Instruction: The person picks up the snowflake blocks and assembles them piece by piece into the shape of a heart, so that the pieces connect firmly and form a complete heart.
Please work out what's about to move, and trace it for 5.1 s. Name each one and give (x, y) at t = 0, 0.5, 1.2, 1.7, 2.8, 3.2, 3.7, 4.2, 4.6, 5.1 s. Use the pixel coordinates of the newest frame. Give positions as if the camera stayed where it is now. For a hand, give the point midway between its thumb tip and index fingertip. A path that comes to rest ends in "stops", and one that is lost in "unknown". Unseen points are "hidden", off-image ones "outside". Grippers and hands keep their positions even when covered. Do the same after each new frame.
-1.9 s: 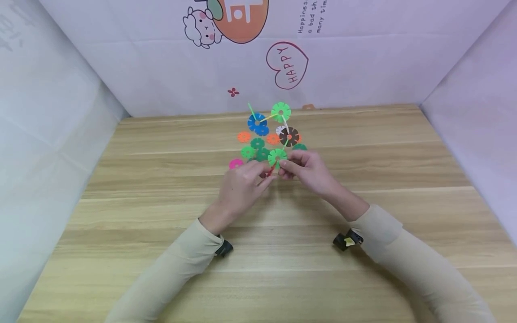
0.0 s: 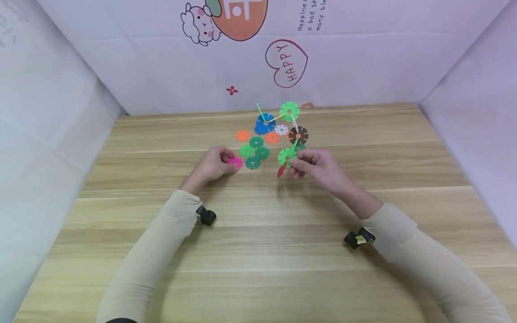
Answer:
multicolored snowflake block chain: (298, 135) (298, 135) (301, 133) (305, 128) (296, 130) (295, 131) (294, 130) (294, 125) (289, 121) (286, 118)
pink snowflake block: (235, 163) (234, 163) (252, 171) (268, 175) (270, 176) (269, 176) (271, 175) (275, 171) (273, 169) (276, 165)
left hand: (241, 163) (239, 163) (255, 171) (271, 176) (272, 177) (272, 177) (272, 174) (276, 172) stops
right hand: (295, 164) (296, 165) (293, 161) (296, 157) (290, 159) (288, 161) (288, 159) (291, 155) (291, 156) (287, 169)

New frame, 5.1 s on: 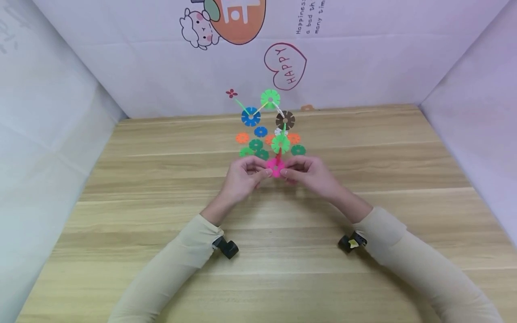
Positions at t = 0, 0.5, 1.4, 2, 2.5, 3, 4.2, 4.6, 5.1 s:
multicolored snowflake block chain: (285, 120) (293, 125) (303, 124) (303, 124) (303, 124) (301, 119) (297, 119) stops
pink snowflake block: (276, 168) (278, 170) (288, 169) (289, 169) (288, 169) (284, 165) (276, 166) stops
dark green snowflake block: (253, 163) (253, 163) (253, 163) (255, 165) (257, 168) (274, 182) stops
left hand: (276, 170) (279, 172) (255, 161) (260, 165) (262, 167) (277, 183) (277, 180) stops
right hand: (287, 171) (288, 170) (298, 171) (299, 170) (298, 170) (294, 165) (285, 169) stops

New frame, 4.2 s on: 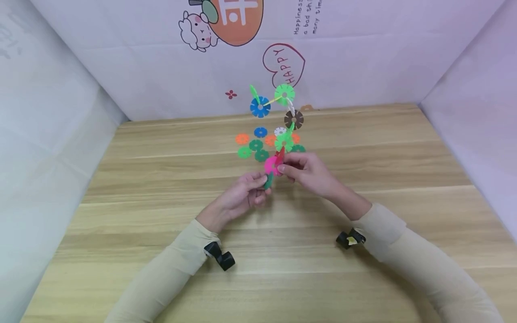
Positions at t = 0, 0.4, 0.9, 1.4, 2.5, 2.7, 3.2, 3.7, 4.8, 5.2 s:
multicolored snowflake block chain: (294, 119) (294, 119) (292, 117) (295, 117) (290, 120) (292, 118) (288, 113) (295, 114) (309, 119) (309, 119)
pink snowflake block: (274, 166) (274, 166) (274, 166) (276, 164) (274, 167) (275, 165) (277, 162) (287, 162) (307, 166) (307, 167)
dark green snowflake block: (268, 180) (269, 181) (271, 181) (273, 177) (271, 179) (272, 178) (276, 173) (285, 176) (306, 180) (307, 179)
left hand: (274, 180) (276, 180) (278, 179) (280, 181) (281, 185) (282, 181) (286, 179) (273, 172) (249, 153) (245, 154)
right hand: (283, 169) (283, 169) (283, 168) (285, 167) (283, 170) (283, 168) (285, 169) (294, 168) (316, 174) (316, 174)

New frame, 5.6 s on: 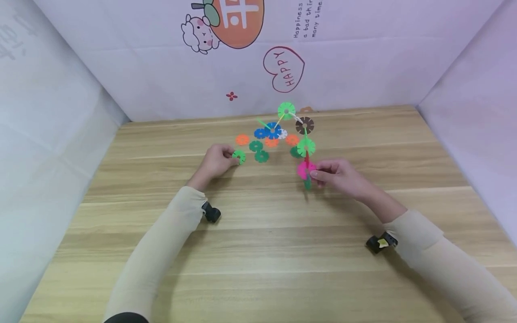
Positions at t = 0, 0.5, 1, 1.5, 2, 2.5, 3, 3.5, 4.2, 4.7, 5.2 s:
multicolored snowflake block chain: (305, 126) (304, 127) (299, 127) (294, 126) (289, 128) (281, 124) (278, 125) (280, 131) (275, 134) (272, 138) (240, 135)
pink snowflake block: (306, 170) (309, 171) (306, 173) (301, 172) (294, 174) (283, 171) (270, 171) (271, 175) (268, 185) (274, 192) (244, 184)
dark green snowflake block: (308, 184) (310, 185) (308, 186) (303, 186) (295, 188) (283, 183) (269, 181) (269, 186) (264, 199) (274, 208) (244, 198)
left hand: (243, 158) (242, 160) (241, 159) (263, 147) (257, 137) (253, 129) (263, 130) (276, 135) (274, 147) (278, 151) (249, 147)
right hand: (316, 177) (318, 178) (315, 179) (310, 179) (303, 181) (301, 162) (289, 128) (290, 123) (286, 126) (284, 135) (296, 142)

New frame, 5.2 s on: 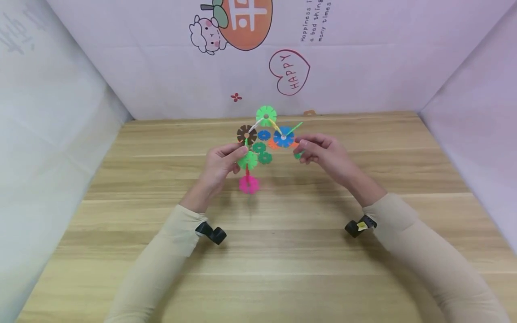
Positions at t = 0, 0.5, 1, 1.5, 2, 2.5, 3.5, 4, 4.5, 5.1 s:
multicolored snowflake block chain: (246, 135) (237, 143) (234, 149) (233, 132) (234, 118) (227, 125) (222, 125) (228, 124) (227, 128) (229, 129)
pink snowflake block: (249, 185) (231, 190) (226, 194) (215, 174) (202, 151) (197, 156) (194, 156) (199, 154) (203, 158) (205, 160)
dark green snowflake block: (249, 198) (229, 204) (223, 209) (208, 184) (193, 161) (189, 165) (185, 166) (192, 164) (196, 166) (198, 169)
dark green snowflake block: (299, 154) hidden hidden hidden hidden hidden (297, 158) (281, 152) stops
left hand: (254, 149) (242, 154) (238, 160) (231, 147) (258, 152) (250, 152) (247, 153) (252, 154) (254, 155) (256, 158)
right hand: (301, 144) (293, 143) (285, 151) (279, 148) (274, 145) (275, 154) (307, 158) (289, 161) stops

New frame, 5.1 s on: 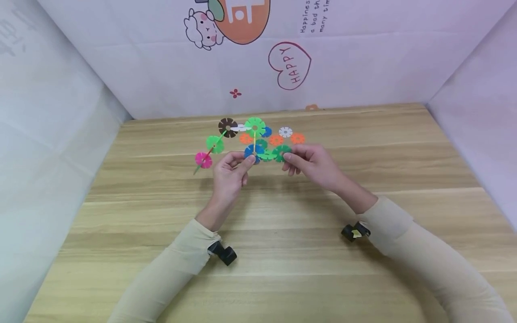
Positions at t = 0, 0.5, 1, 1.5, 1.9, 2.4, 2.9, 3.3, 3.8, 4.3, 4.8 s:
multicolored snowflake block chain: (228, 127) (227, 129) (224, 128) (226, 129) (217, 130) (217, 131) (217, 130) (216, 131) (220, 131) stops
pink snowflake block: (204, 161) (202, 164) (200, 165) (202, 160) (197, 168) (198, 170) (197, 168) (198, 169) (203, 167) stops
dark green snowflake block: (197, 170) (195, 174) (194, 175) (196, 168) (192, 179) (193, 180) (192, 179) (192, 180) (201, 178) stops
dark green snowflake block: (282, 154) (278, 154) (279, 153) (279, 153) (268, 149) stops
orange snowflake block: (297, 138) (297, 138) (297, 138) (297, 138) (297, 138) (297, 138) (295, 141) (292, 153) (270, 170) (271, 166) (270, 165)
right hand: (289, 162) (285, 163) (284, 161) (287, 163) (306, 151) (309, 138) (304, 141) (300, 151) (284, 170) (281, 164) (278, 163)

